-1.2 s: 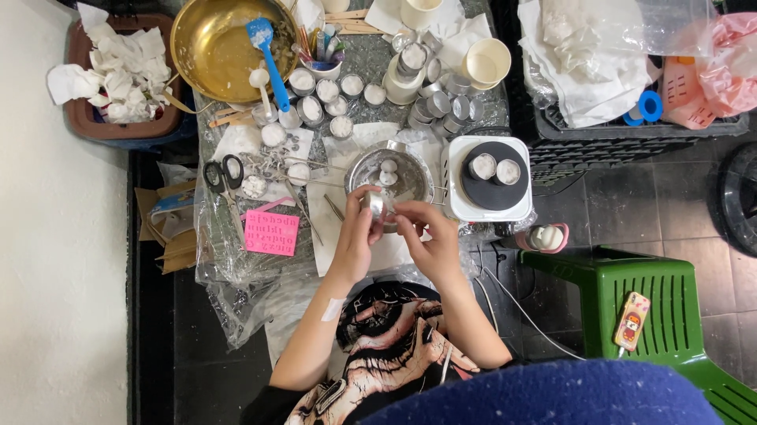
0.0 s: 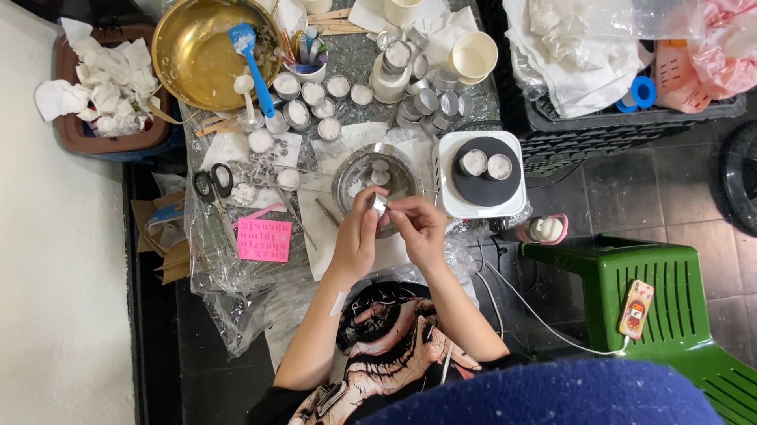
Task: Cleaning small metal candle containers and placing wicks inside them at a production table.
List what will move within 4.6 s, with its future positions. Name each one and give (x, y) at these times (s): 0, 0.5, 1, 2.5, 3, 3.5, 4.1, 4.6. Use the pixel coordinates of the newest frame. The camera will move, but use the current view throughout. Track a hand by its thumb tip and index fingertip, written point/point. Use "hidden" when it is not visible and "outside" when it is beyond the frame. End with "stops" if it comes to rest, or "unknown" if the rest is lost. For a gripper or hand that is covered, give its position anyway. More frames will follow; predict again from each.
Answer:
small metal tealight cup: (377, 205) (384, 210) (373, 210) (362, 204) (361, 202) (366, 204) (358, 215) (360, 212)
left hand: (371, 209)/(382, 192) (382, 211)/(385, 193) (378, 213)/(382, 195) (346, 206)/(359, 188) (340, 203)/(354, 182) (361, 217)/(356, 189) (336, 203)/(355, 190) (354, 208)/(368, 199)
right hand: (394, 213)/(392, 207) (402, 210)/(401, 205) (391, 215)/(390, 207) (381, 199)/(391, 197) (391, 198)/(386, 184) (393, 205)/(394, 197) (375, 222)/(374, 216) (378, 216)/(375, 208)

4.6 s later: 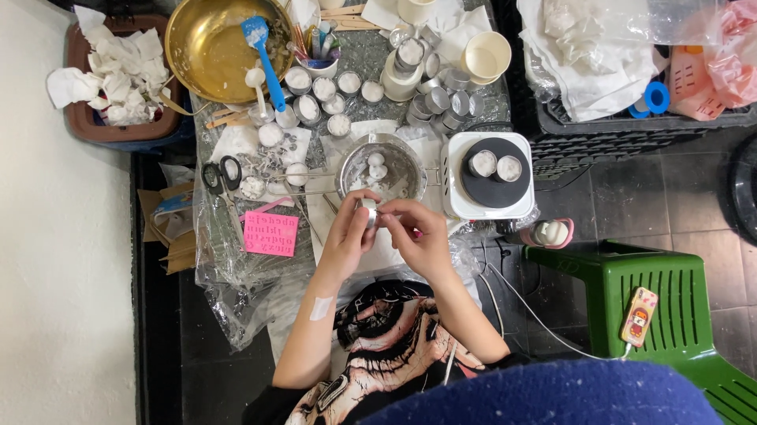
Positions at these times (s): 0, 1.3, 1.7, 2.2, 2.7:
small metal tealight cup: (368, 213) (378, 197) (377, 194) (354, 202) (351, 207)
left hand: (361, 208)/(375, 199) (375, 190)/(382, 189) (371, 185)/(379, 187) (341, 193)/(366, 189) (332, 193)/(370, 203)
right hand: (386, 217)/(383, 209) (396, 207)/(392, 202) (392, 212)/(388, 206) (397, 196)/(410, 204) (398, 194)/(392, 181)

